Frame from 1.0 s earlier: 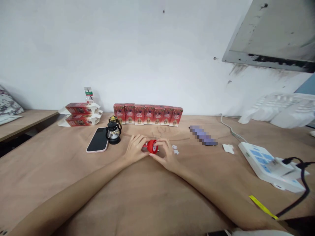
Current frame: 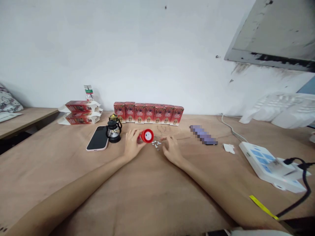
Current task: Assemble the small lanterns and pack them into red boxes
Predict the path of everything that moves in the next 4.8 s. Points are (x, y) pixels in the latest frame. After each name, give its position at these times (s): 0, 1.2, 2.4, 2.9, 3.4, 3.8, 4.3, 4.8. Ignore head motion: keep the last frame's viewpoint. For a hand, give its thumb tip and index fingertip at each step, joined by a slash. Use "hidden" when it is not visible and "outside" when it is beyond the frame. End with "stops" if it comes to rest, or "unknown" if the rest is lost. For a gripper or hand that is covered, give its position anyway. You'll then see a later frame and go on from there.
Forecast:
small red lantern: (146, 136) (149, 140) (151, 145) (151, 145) (152, 146) stops
left hand: (145, 140)/(144, 132) (149, 143)/(150, 134) (152, 148)/(153, 139) (152, 150)/(151, 140) (151, 149)/(151, 140) (151, 148)/(153, 141) stops
right hand: (165, 145)/(160, 142) (162, 147)/(159, 149) (162, 149)/(155, 147) (160, 146)/(158, 146) (159, 146)/(157, 147) (157, 149)/(156, 149) stops

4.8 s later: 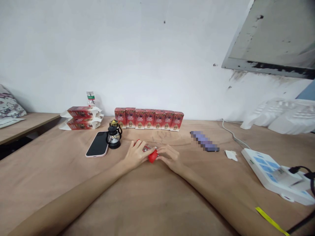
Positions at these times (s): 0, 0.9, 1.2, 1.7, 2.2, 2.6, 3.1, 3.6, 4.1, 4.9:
small red lantern: (150, 153) (139, 140) (138, 140) (140, 139) (144, 143) (144, 143) (144, 143) (145, 146) (146, 147) (147, 144)
thin wire lantern handle: hidden hidden hidden (164, 135) (162, 145) (162, 146) (162, 146) hidden hidden (164, 145)
left hand: (150, 154)/(154, 149) (141, 142)/(138, 132) (142, 140)/(136, 136) (136, 136)/(134, 131) (141, 136)/(139, 138) (142, 136)/(140, 139) (142, 136)/(140, 139) (144, 138)/(142, 141) (144, 139)/(142, 141) (143, 137)/(146, 139)
right hand: (157, 157)/(156, 155) (157, 139)/(157, 137) (158, 143)/(156, 144) (165, 135)/(165, 137) (165, 145)/(164, 147) (166, 146)/(164, 147) (166, 146)/(163, 147) (164, 147)/(161, 148) (164, 148)/(161, 151) (160, 146)/(161, 144)

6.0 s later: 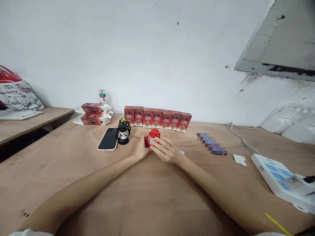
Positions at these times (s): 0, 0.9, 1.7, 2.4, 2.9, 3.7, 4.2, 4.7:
small red lantern: (153, 138) (155, 132) (158, 133) (158, 133) hidden hidden hidden hidden
red cardboard box: (94, 109) (93, 109) (122, 104) (154, 125) (159, 130) (154, 131) (155, 132) (147, 120)
left hand: (153, 148)/(149, 139) (99, 124)/(103, 116) (134, 110)/(126, 91) (154, 137)/(152, 133) (165, 144)/(165, 120) (159, 134)/(157, 125) (163, 143)/(157, 125) (149, 120)/(140, 103)
right hand: (156, 151)/(148, 150) (151, 135)/(156, 122) (156, 118)/(157, 111) (166, 118)/(166, 116) (167, 117)/(165, 115) (158, 128)/(163, 126) (155, 130)/(155, 121) (148, 141)/(144, 132)

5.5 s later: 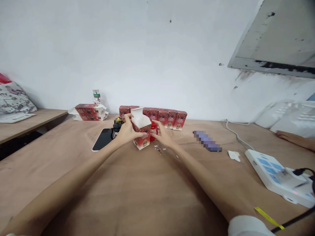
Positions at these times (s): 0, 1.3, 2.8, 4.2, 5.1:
small red lantern: (154, 130) (157, 124) hidden hidden hidden
red cardboard box: (141, 131) (153, 143) (153, 143) (183, 131) (155, 145)
left hand: (146, 134)/(134, 118) (155, 151)/(143, 129) (153, 152)/(149, 131) (155, 161)/(157, 150) (156, 160)/(156, 145)
right hand: (152, 133)/(151, 122) (156, 124)/(158, 109) (154, 131)/(146, 120) (185, 132)/(180, 120) (155, 143)/(150, 125)

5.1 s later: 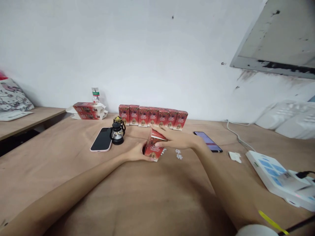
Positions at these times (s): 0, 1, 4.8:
red cardboard box: (155, 146) (196, 121) (191, 122)
small black lantern: (117, 133) (117, 133) (155, 143)
left hand: (156, 161)/(156, 145) (153, 161)/(154, 154) unknown
right hand: (155, 144)/(150, 125) (196, 125)/(197, 114) (148, 152)/(154, 144)

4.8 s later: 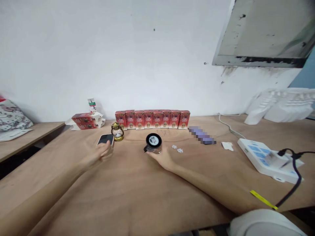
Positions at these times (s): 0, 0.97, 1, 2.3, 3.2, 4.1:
small black lantern: (153, 143) (137, 150) (136, 151) (146, 155) stops
right hand: (147, 152)/(152, 144) (156, 150)/(157, 146) (156, 149)/(156, 146) (152, 156)/(150, 156) (158, 148)/(156, 149) (155, 155)/(155, 155)

